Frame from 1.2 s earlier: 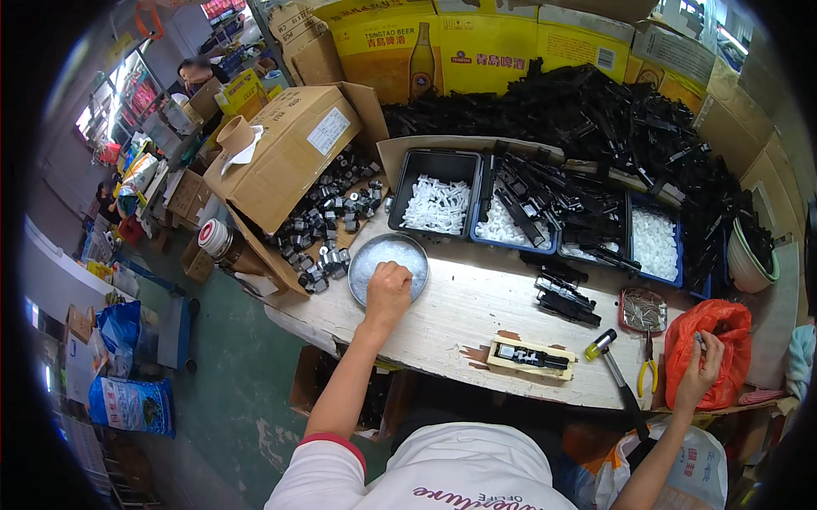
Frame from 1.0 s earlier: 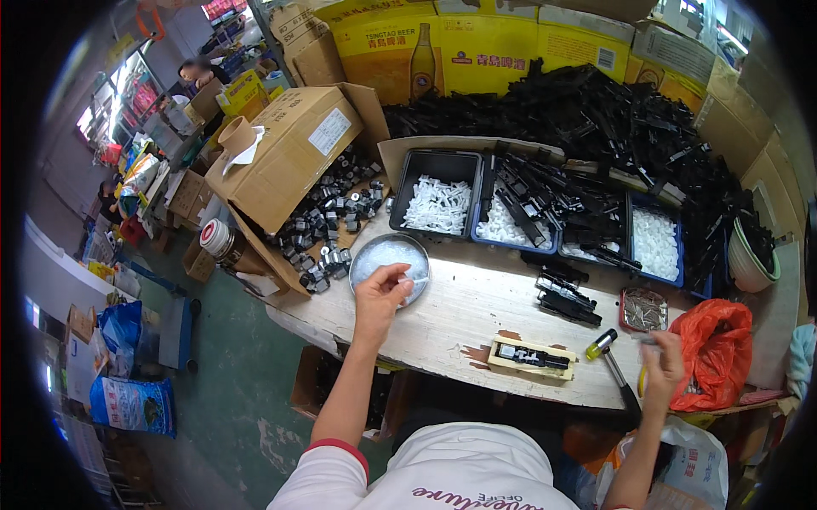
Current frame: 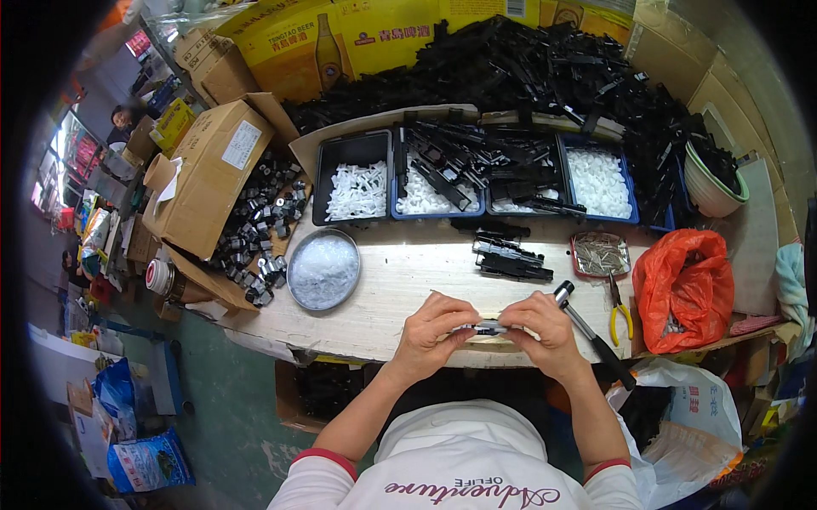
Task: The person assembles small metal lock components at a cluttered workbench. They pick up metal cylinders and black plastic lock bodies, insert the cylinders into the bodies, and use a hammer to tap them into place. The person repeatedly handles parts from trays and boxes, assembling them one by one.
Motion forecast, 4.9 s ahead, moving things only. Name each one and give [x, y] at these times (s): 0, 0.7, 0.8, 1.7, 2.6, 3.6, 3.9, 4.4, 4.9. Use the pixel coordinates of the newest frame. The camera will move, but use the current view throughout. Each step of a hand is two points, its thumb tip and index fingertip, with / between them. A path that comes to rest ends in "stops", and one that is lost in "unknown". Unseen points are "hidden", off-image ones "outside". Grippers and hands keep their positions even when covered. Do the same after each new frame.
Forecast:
yellow-faced hammer with black grip: [591, 334] [591, 334] [591, 334] [591, 334] [591, 334] [586, 329] [584, 327] [577, 356] [573, 351]
black plastic lock cover: [516, 269] [516, 269] [516, 269] [513, 268] [484, 326] [486, 325] stops
left hand: [470, 332]/[476, 317] [484, 335]/[484, 312] [485, 335]/[483, 312] [482, 336]/[484, 332] [433, 334]/[429, 320] [449, 338]/[465, 321] [447, 341]/[485, 326] [443, 341]/[486, 329] [454, 336]/[486, 327]
right hand: [506, 335]/[506, 322] [519, 338]/[517, 328] [518, 337]/[516, 327] [514, 285]/[513, 268] [487, 344]/[491, 320] [537, 317]/[547, 296] [575, 324]/[580, 312] [552, 339]/[554, 332] [532, 345]/[540, 334]

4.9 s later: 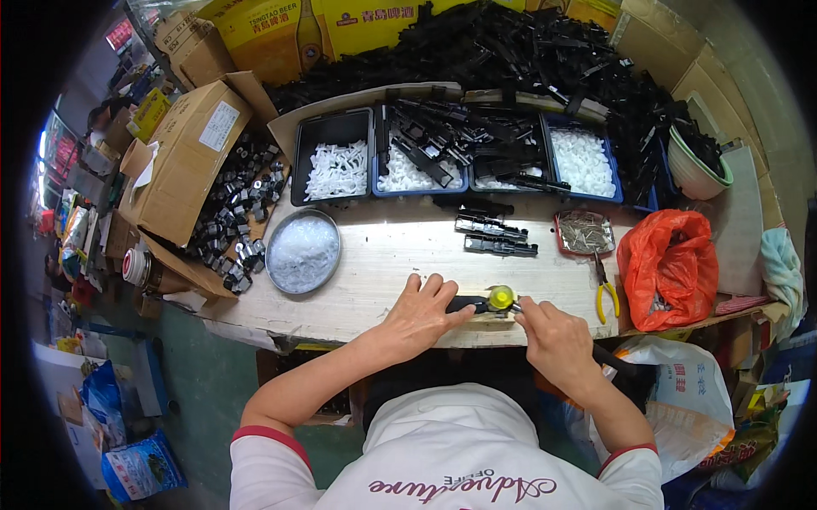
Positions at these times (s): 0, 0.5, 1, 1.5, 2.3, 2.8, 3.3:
yellow-faced hammer with black grip: [562, 330] [546, 322] [520, 306] [575, 322] [572, 314] stops
yellow-handled pliers: [604, 287] [604, 287] [604, 287] [604, 287] [530, 315] [480, 331] [466, 349]
black plastic lock body with mechanism: [479, 307] [479, 307] [479, 307] [477, 310] [433, 319] [432, 325] [388, 371]
black plastic lock cover: [476, 303] [467, 306] [467, 306] [476, 307] [433, 316] [432, 324] [387, 370]
left hand: [439, 318]/[471, 308] [436, 314]/[457, 275] [429, 322]/[412, 274] [459, 320]/[471, 281] [445, 306]/[449, 290] [448, 324]/[444, 306] [392, 371]/[395, 367]
right hand: [519, 325]/[528, 314] [503, 312]/[508, 303] [470, 295]/[474, 281] [548, 301]/[550, 288] [524, 327]/[533, 323] [477, 349]/[489, 342] [474, 361]/[484, 350]

